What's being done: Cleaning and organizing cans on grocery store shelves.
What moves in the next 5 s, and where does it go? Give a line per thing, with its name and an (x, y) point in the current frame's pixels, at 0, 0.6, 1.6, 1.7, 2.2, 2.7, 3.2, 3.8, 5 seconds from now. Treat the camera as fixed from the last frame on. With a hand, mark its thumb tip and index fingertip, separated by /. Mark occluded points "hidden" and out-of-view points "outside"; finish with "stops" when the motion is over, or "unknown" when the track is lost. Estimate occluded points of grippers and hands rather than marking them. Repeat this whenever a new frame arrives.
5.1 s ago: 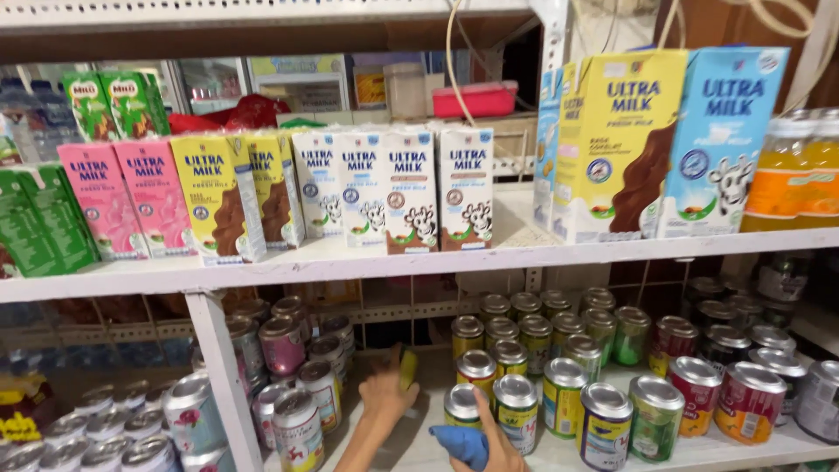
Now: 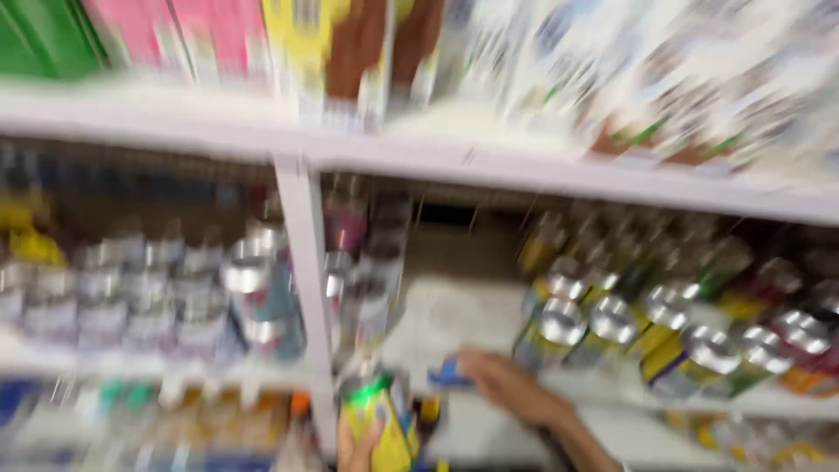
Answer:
blue cleaning cloth: (450, 374) (445, 363) (399, 318) (437, 326) (427, 268) (481, 334) (464, 363) (467, 383) (455, 380)
green-topped yellow and white can: (378, 420) outside outside outside outside (336, 466) (410, 329) (425, 311) (411, 303)
left hand: (397, 458)/(385, 399) outside/(296, 419) outside/(301, 417) outside/(300, 417) outside/(308, 422) outside/(322, 411) (443, 340)/(387, 290) (452, 322)/(408, 279) (400, 344)/(385, 319)
right hand: (462, 370)/(454, 367) (466, 370)/(445, 349) (422, 339)/(396, 309) (467, 356)/(438, 322) (424, 289)/(422, 277) (458, 354)/(455, 362) (468, 369)/(466, 359) (443, 366)/(463, 296) (434, 357)/(436, 312)

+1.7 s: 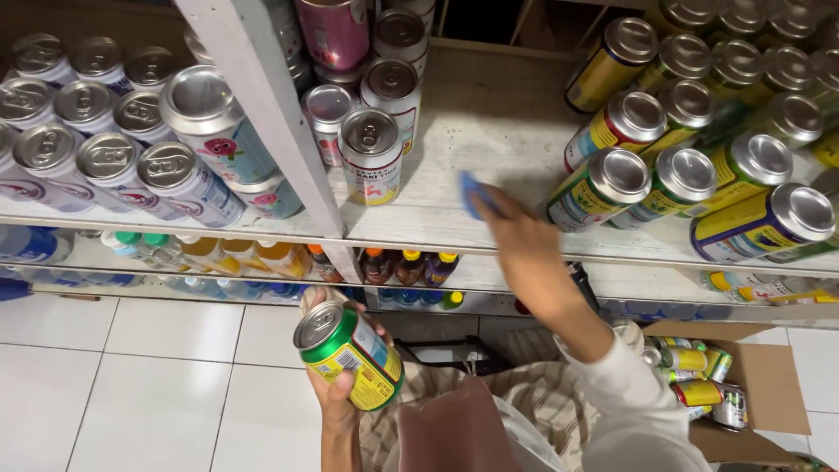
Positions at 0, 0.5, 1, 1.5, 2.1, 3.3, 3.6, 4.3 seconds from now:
blue cleaning cloth: (475, 197) (458, 120) (521, 202) (506, 241) (508, 263) (493, 259) (487, 264) (513, 265)
green-topped yellow and white can: (349, 355) (363, 368) (366, 348) (447, 208) (463, 180) (445, 171) (435, 169) (432, 158)
left hand: (347, 371)/(323, 292) (361, 383)/(332, 299) (355, 362)/(346, 288) (488, 221)/(417, 157) (496, 194)/(441, 138) (432, 220)/(412, 191) (414, 230)/(404, 196) (446, 217)/(417, 194)
right hand: (508, 232)/(476, 192) (454, 147)/(452, 131) (493, 224)/(489, 233) (509, 248)/(508, 237) (481, 244)/(512, 161) (471, 234)/(474, 180) (465, 240)/(465, 185) (496, 249)/(510, 211)

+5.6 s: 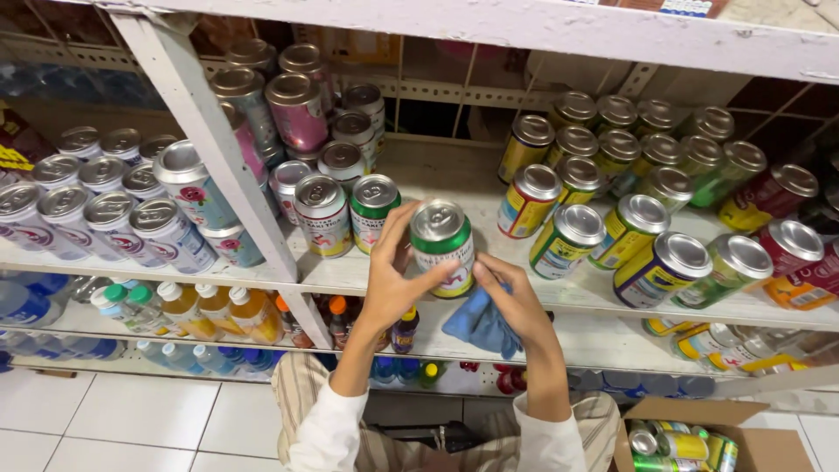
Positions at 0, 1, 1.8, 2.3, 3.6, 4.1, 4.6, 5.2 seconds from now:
blue cleaning cloth: (480, 321) (457, 311) (460, 307) (461, 308) (455, 305) (441, 314) (421, 306) (403, 295)
green-topped yellow and white can: (443, 249) (435, 260) (444, 264) (446, 264) (427, 255) (419, 254) (386, 255) (361, 252)
left hand: (455, 267)/(431, 206) (439, 288)/(427, 236) (452, 286)/(451, 255) (452, 286)/(450, 252) (441, 287)/(407, 231) (366, 268)/(324, 240) (346, 259)/(341, 243) (372, 278)/(327, 250)
right hand: (480, 269)/(478, 251) (443, 301)/(466, 252) (447, 302)/(468, 256) (448, 303)/(468, 256) (436, 297)/(457, 257) (419, 291)/(430, 251) (384, 293)/(400, 262) (374, 288)/(386, 253)

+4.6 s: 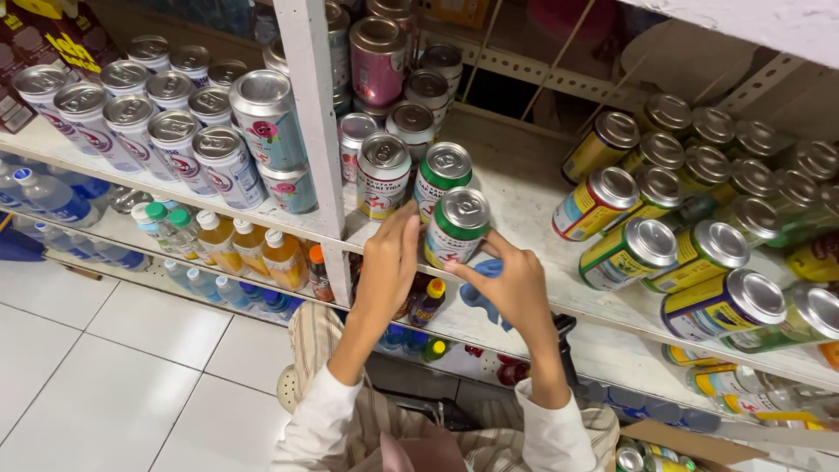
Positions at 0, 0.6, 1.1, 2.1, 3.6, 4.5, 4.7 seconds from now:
blue cleaning cloth: (484, 288) (463, 273) (454, 264) (458, 279) (648, 307) (533, 299) (521, 293)
green-topped yellow and white can: (442, 174) (442, 174) (440, 170) (458, 150) stops
green-topped yellow and white can: (455, 228) (433, 220) (425, 217) (439, 191) (455, 176) stops
green-topped yellow and white can: (628, 254) (628, 254) (628, 254) (628, 254) (628, 254) (508, 240) (495, 238)
left hand: (413, 224)/(410, 207) (441, 250)/(399, 211) (426, 249)/(391, 209) (443, 223)/(406, 217) (676, 286)/(637, 215) (503, 274)/(481, 223) (491, 277)/(469, 226)
right hand: (448, 267)/(468, 239) (435, 259)/(452, 226) (421, 264)/(443, 226) (432, 243)/(482, 173) (620, 276)/(667, 256) (515, 270)/(546, 221) (496, 270)/(527, 215)

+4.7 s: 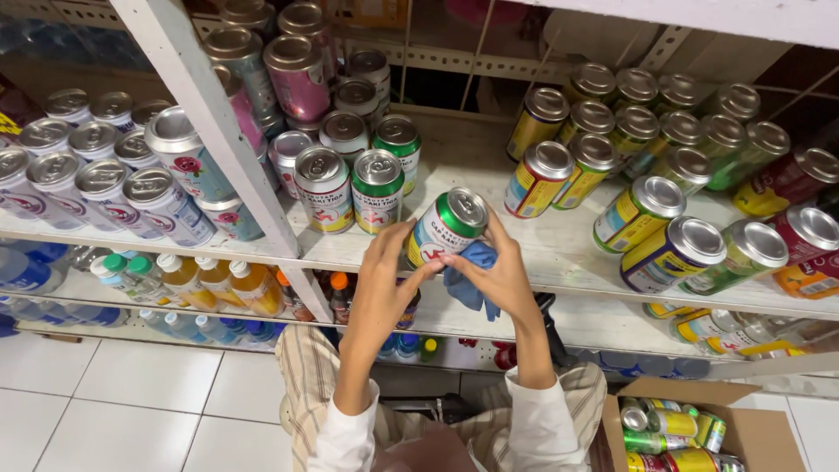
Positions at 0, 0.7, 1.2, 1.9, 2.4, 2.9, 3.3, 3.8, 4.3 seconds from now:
blue cleaning cloth: (471, 277) (450, 269) (436, 269) (428, 267) (440, 223) (429, 204) (426, 203) (434, 196) (447, 175)
green-topped yellow and white can: (397, 149) (397, 149) (397, 149) (397, 149) (397, 149) (395, 131) (395, 130) (395, 121) (406, 94)
green-topped yellow and white can: (378, 191) (378, 191) (378, 191) (378, 191) (378, 191) (378, 191) (375, 158) (379, 151) (389, 132)
green-topped yellow and white can: (446, 228) (399, 232) (369, 223) (374, 219) (375, 215) (371, 216) (376, 213) (388, 206) (400, 184)
left hand: (437, 265)/(409, 219) (413, 263)/(369, 220) (394, 251)/(342, 213) (391, 246)/(349, 205) (394, 246)/(352, 205) (390, 242)/(344, 205) (393, 242)/(351, 205) (406, 239)/(357, 182) (411, 228)/(362, 160)
right hand: (443, 258)/(465, 201) (413, 265)/(417, 215) (402, 266)/(403, 225) (396, 257)/(406, 221) (418, 185)/(441, 153) (406, 178)/(421, 142) (411, 178)/(420, 138) (410, 170)/(416, 124) (419, 146)/(430, 105)

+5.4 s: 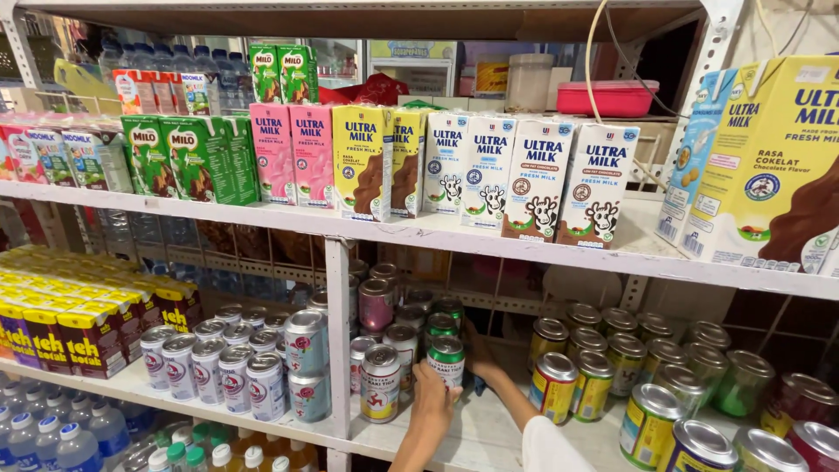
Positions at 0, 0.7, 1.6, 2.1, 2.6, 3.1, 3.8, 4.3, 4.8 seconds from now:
blue cleaning cloth: (477, 383) (488, 422) (508, 430) outside outside outside outside (576, 439) (534, 450)
lime-topped yellow and white can: (649, 425) (649, 425) (649, 425) (649, 425) (662, 439) (640, 429) (526, 436) (527, 457) outside
left hand: (458, 389)/(429, 359) (455, 392)/(420, 380) (465, 388)/(445, 399) (616, 390)/(601, 352) (641, 455)/(676, 395) (630, 462)/(629, 401) (493, 426)/(528, 437) (489, 450)/(544, 468) (461, 465)/outside
right hand: (452, 348)/(459, 312) (467, 397)/(470, 379) (493, 393)/(499, 397) (574, 454)/(584, 464) outside outside (564, 449)/(576, 466) (597, 422)/(589, 412) (528, 437)/(529, 428)

